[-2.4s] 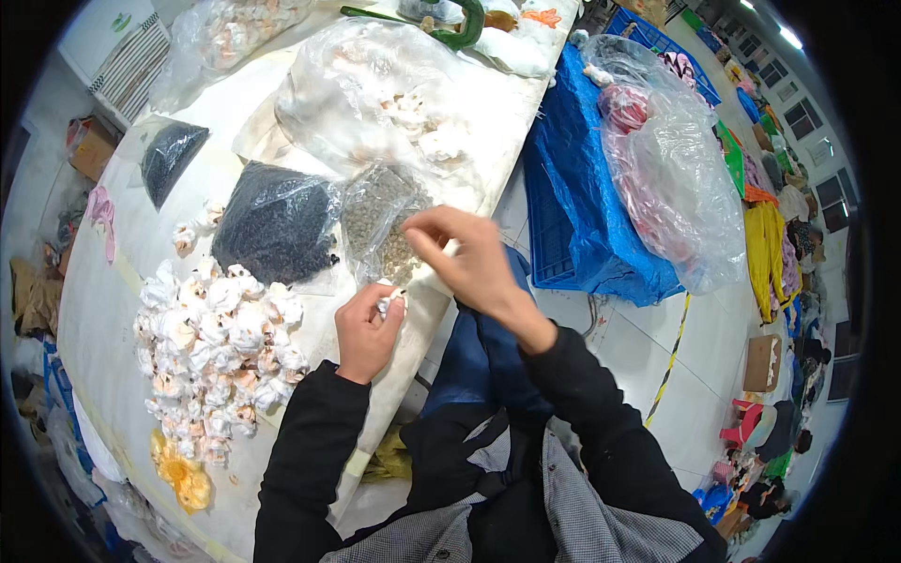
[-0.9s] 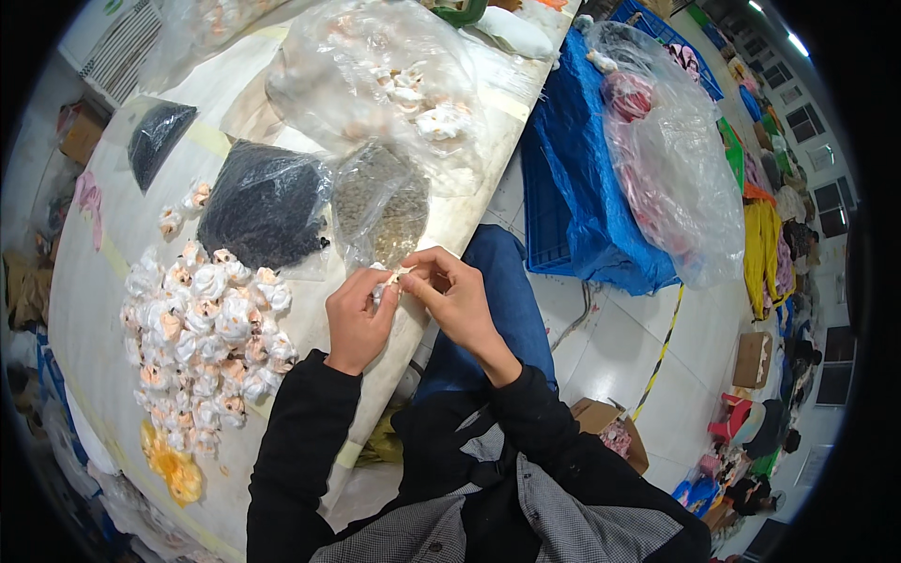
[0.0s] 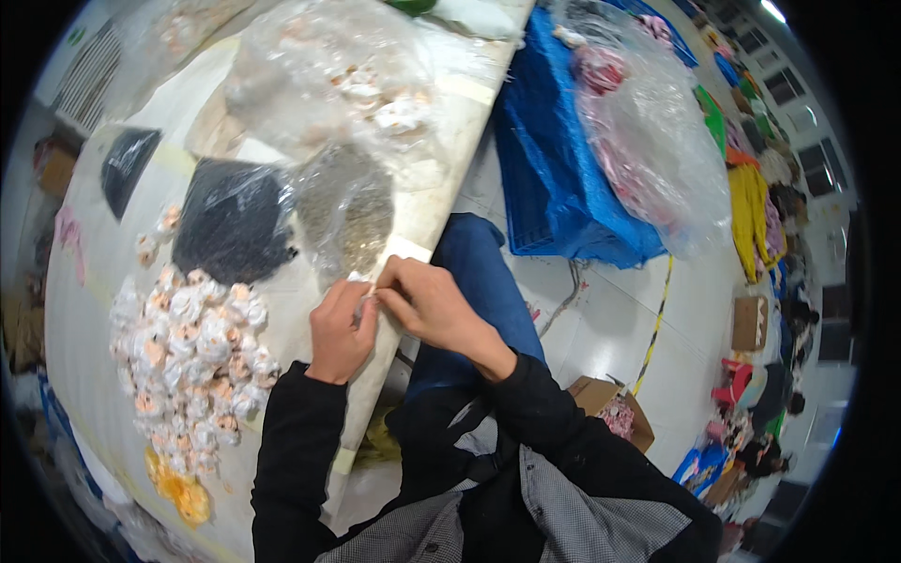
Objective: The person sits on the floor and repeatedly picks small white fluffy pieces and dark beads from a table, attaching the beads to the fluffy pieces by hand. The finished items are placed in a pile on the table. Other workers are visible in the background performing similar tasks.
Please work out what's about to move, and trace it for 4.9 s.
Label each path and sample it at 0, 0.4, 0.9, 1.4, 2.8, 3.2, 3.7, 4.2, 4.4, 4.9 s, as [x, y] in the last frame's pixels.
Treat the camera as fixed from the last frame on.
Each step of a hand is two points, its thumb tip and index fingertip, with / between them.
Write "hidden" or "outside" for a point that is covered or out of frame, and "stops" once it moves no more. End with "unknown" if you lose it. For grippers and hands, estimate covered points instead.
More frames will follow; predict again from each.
small white and peach plush piece: [365, 293] [350, 284] [339, 283] [338, 274] [335, 275] [331, 277] stops
left hand: [370, 302]/[371, 289] [358, 297]/[356, 292] [353, 290]/[348, 279] [343, 283]/[345, 269] [348, 280]/[345, 267] [343, 278]/[337, 270] [341, 278]/[338, 272] [338, 279]/[338, 268] [337, 278]/[337, 267] [333, 279]/[328, 263]
right hand: [380, 291]/[385, 286] [369, 299]/[372, 289] [351, 291]/[363, 284] [352, 280]/[359, 269] [346, 279]/[355, 270] [349, 279]/[355, 268] [349, 279]/[355, 268] [344, 278]/[353, 265] stops

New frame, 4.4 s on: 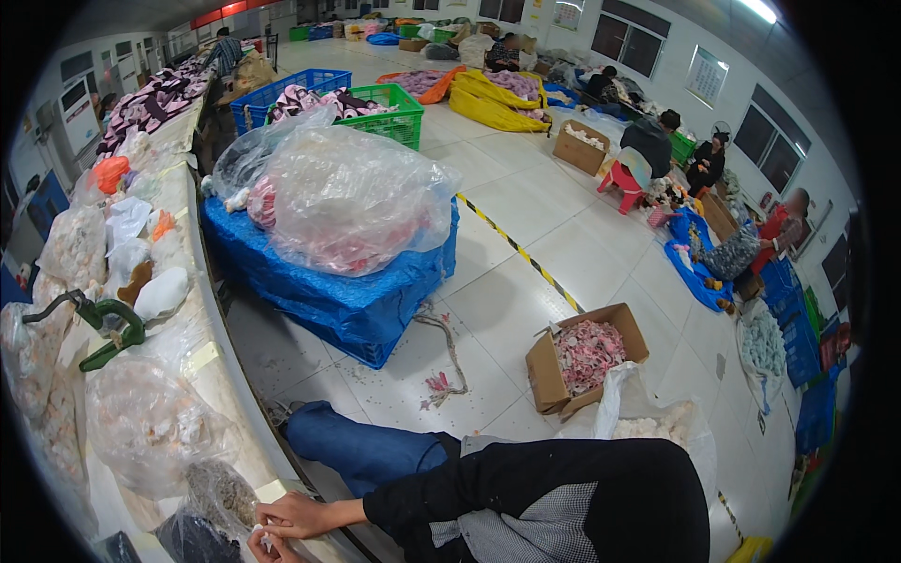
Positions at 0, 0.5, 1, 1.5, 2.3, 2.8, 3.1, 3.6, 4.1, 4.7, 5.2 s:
small white and peach plush piece: [262, 533] [262, 535] hidden hidden hidden hidden hidden hidden hidden hidden [389, 553]
left hand: [271, 533]/[266, 527] [271, 535]/[263, 528] [277, 532]/[264, 523] [281, 525]/[272, 520] [300, 498]/[293, 493] [303, 494]/[296, 489] [304, 493]/[298, 489] [309, 494]/[303, 489] [320, 500]/[313, 496] [360, 531]/[352, 524] [398, 550]/[391, 537]
right hand: [269, 531]/[267, 519] [263, 531]/[266, 521] [271, 547]/[250, 524] outside outside outside outside outside outside outside outside

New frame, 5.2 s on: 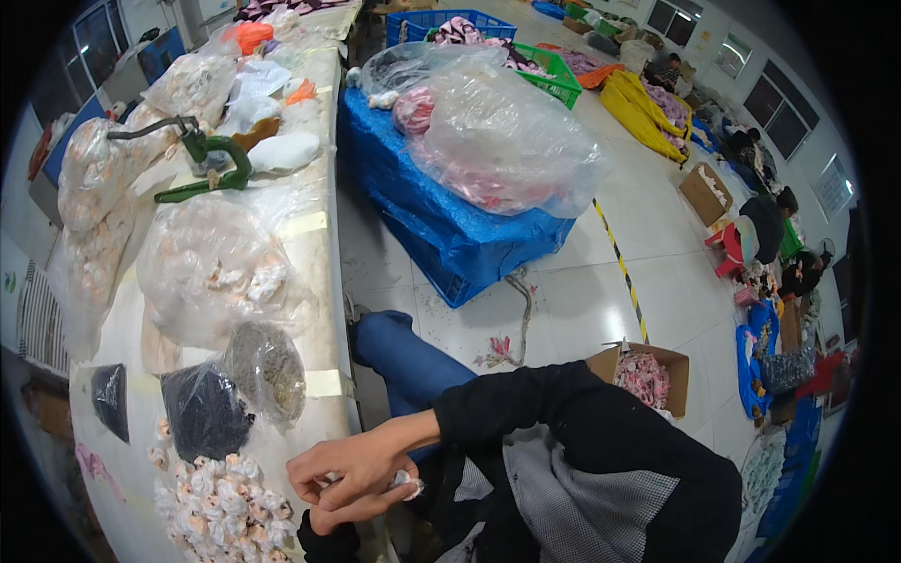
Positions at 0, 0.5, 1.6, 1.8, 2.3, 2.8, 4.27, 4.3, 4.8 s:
small white and peach plush piece: [407, 484] [416, 488] [417, 491] [381, 473] [317, 418] [317, 419] [311, 415] [312, 414] [329, 427]
left hand: [418, 485]/[417, 469] [427, 493]/[422, 490] [420, 495]/[425, 487] [365, 473]/[363, 464] [329, 427]/[312, 404] [336, 432]/[307, 404] [324, 422]/[295, 405] [325, 423]/[298, 406] [339, 423]/[331, 410]
right hand: [329, 510]/[325, 496] [350, 483]/[356, 478] [330, 458]/[334, 478] [341, 411]/[350, 435] [345, 405]/[351, 402] [332, 423]/[342, 411] [331, 419]/[328, 408] [331, 419]/[329, 408] [335, 412]/[341, 407]

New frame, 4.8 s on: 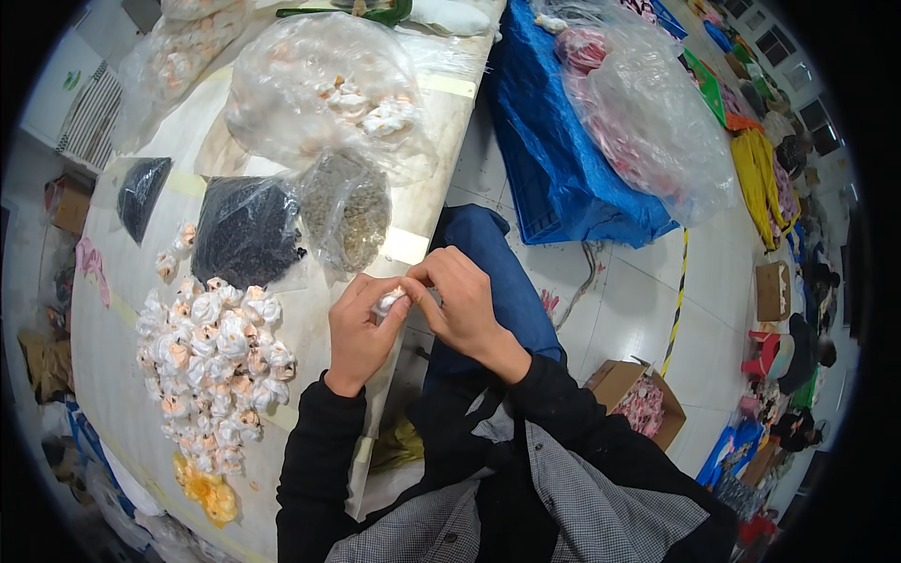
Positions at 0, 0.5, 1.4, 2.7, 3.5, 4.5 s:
small white and peach plush piece: [390, 298] [376, 305] [351, 298] [352, 295] [351, 297] [359, 301]
left hand: [403, 299]/[402, 281] [391, 299]/[387, 290] [357, 293]/[353, 288] [357, 288]/[353, 283] [357, 288]/[353, 283] [369, 294]/[366, 286]
right hand: [406, 285]/[417, 282] [392, 283]/[401, 281] [354, 240]/[358, 231] [353, 227]/[355, 218] [365, 268]/[363, 259] [375, 284]/[376, 277]

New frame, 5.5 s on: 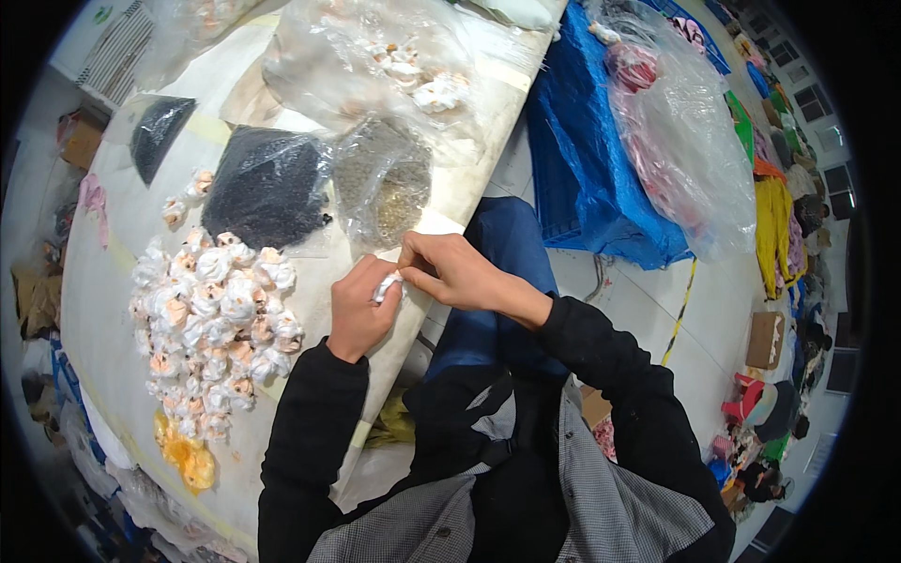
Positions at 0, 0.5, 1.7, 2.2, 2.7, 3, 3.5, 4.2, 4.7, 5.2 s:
small white and peach plush piece: [386, 286] [150, 277] hidden hidden hidden hidden hidden hidden hidden hidden
small white and peach plush piece: hidden hidden [429, 91] [438, 150] [414, 278] [416, 278] [398, 285] [399, 267] [397, 290] [375, 276]
left hand: [396, 283]/[397, 272] [211, 320]/[179, 287] [398, 302]/[407, 289] [392, 268]/[399, 249] [403, 285]/[403, 263] [409, 289]/[405, 268] [393, 284]/[393, 264] [386, 283]/[394, 251] [405, 278]/[397, 282] [380, 259]/[377, 267]
right hand: [406, 275]/[410, 266] [382, 270]/[376, 264] [413, 99]/[418, 93] [448, 156]/[450, 131] [429, 289]/[422, 266] [430, 293]/[423, 268] [423, 293]/[418, 275] [420, 262]/[431, 259] [408, 267]/[414, 270] [399, 220]/[404, 214]

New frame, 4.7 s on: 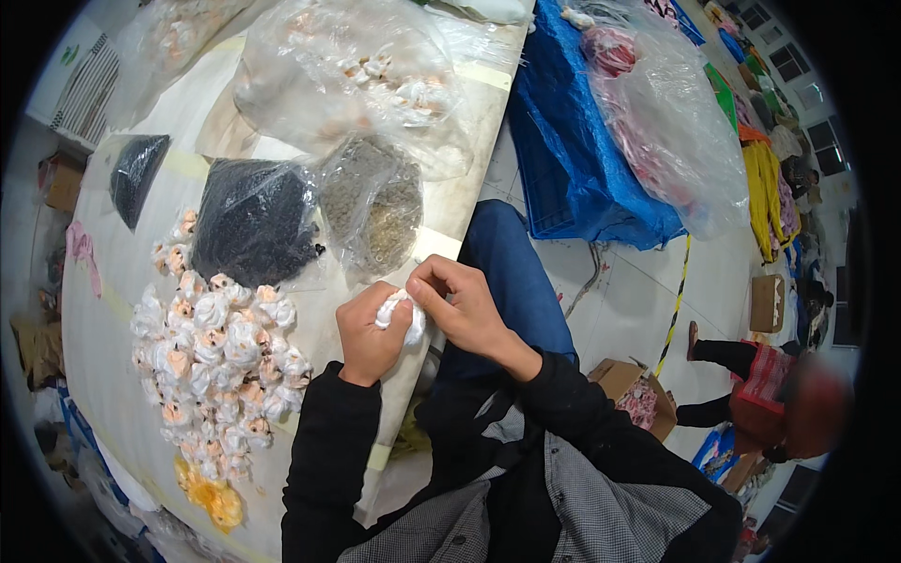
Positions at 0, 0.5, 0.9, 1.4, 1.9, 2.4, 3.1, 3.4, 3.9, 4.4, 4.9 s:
small white and peach plush piece: [401, 312] [377, 300] [379, 300] [383, 304] [392, 309] [398, 311] [404, 291] [399, 276] [395, 269] [400, 296] [393, 298]
left hand: [407, 300]/[400, 304] [380, 283]/[378, 290] [382, 283]/[379, 291] [386, 289]/[386, 290] [399, 295]/[389, 297] [405, 299]/[396, 299] [407, 295]/[407, 278] [397, 297]/[389, 272] [401, 292]/[389, 272] [417, 297]/[410, 282] [407, 293]/[405, 280]
right hand: [410, 289]/[416, 290] [394, 240]/[398, 233] [391, 249]/[394, 241] [387, 276]/[385, 274] [405, 286]/[412, 281] [409, 293]/[412, 284] [428, 282]/[430, 273] [420, 287]/[422, 274] [412, 290]/[418, 276] [418, 288]/[423, 281] [413, 290]/[416, 283]

